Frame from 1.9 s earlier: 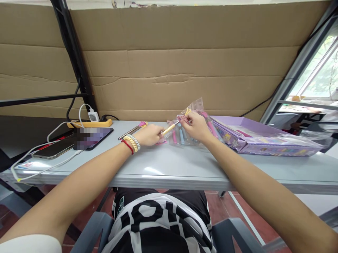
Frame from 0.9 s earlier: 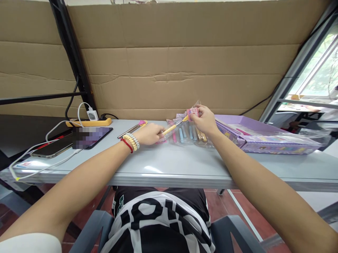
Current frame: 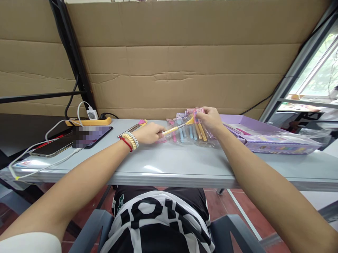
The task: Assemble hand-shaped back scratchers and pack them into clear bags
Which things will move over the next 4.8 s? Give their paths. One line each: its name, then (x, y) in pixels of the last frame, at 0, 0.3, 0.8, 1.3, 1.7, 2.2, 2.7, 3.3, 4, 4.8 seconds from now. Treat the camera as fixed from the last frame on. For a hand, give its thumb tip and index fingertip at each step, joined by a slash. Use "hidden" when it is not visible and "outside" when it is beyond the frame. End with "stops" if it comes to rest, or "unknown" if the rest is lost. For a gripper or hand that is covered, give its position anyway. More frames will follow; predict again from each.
yellow back scratcher in clear bag: (181, 126) (180, 126) (180, 125) (180, 124) (180, 124) (180, 124) (180, 125) (180, 126) (180, 123) (179, 116)
pink label card: (199, 114) (199, 114) (199, 114) (200, 114) (200, 114) (200, 113) (199, 114) (199, 114) (200, 115) (208, 116)
left hand: (162, 136)/(165, 138) (160, 135)/(162, 138) (160, 134)/(163, 136) (161, 134)/(163, 136) (160, 133)/(163, 136) (160, 132)/(163, 135) (161, 133)/(163, 135) (162, 133)/(165, 135) (158, 131)/(162, 133) (151, 118)/(156, 117)
right hand: (197, 115)/(198, 117) (196, 115)/(200, 118) (197, 115)/(200, 116) (197, 115)/(201, 116) (197, 115)/(201, 116) (198, 114)/(201, 115) (197, 114)/(201, 115) (196, 116)/(201, 117) (196, 115)/(202, 116) (205, 115)/(207, 116)

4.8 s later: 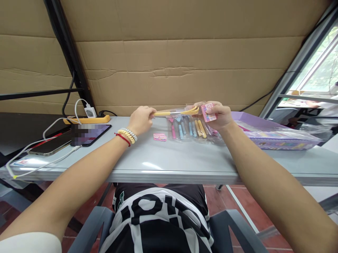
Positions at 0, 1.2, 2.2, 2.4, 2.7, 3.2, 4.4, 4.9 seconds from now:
yellow back scratcher in clear bag: (178, 112) (177, 109) (177, 113) (176, 110) (175, 103) (180, 108) (173, 113) (173, 120)
pink label card: (208, 112) (215, 103) (208, 106) (210, 106) (213, 109) (215, 115) (184, 121) (196, 112)
left hand: (150, 116)/(155, 115) (149, 116)/(154, 114) (152, 119)/(157, 119) (149, 114)/(155, 112) (143, 104)/(151, 101) (146, 105)/(152, 103) (152, 124)/(154, 127) (153, 130)/(153, 134)
right hand: (205, 112)/(207, 112) (214, 101)/(214, 102) (204, 106)/(212, 109) (207, 107)/(210, 109) (210, 106)/(212, 110) (212, 109)/(208, 117) (181, 123)/(189, 126) (194, 113)/(195, 115)

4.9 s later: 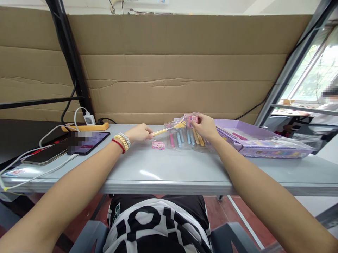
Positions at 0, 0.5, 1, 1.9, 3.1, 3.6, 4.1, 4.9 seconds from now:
pink label card: (193, 120) (196, 118) (201, 118) (201, 119) (197, 120) (193, 120) (191, 120) (196, 120)
right hand: (192, 122)/(193, 123) (194, 123)/(197, 124) (200, 121)/(204, 118) (200, 120)/(202, 118) (194, 124)/(195, 119) (196, 124)/(196, 119) (194, 126)/(197, 121) (192, 123)/(194, 122)

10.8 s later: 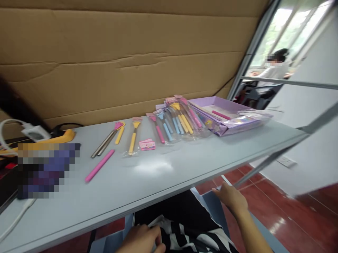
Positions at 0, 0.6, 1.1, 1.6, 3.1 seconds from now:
left hand: (158, 243)/(161, 246) outside (130, 128)/(124, 131) (154, 162)/(143, 159) (130, 139)/(118, 138)

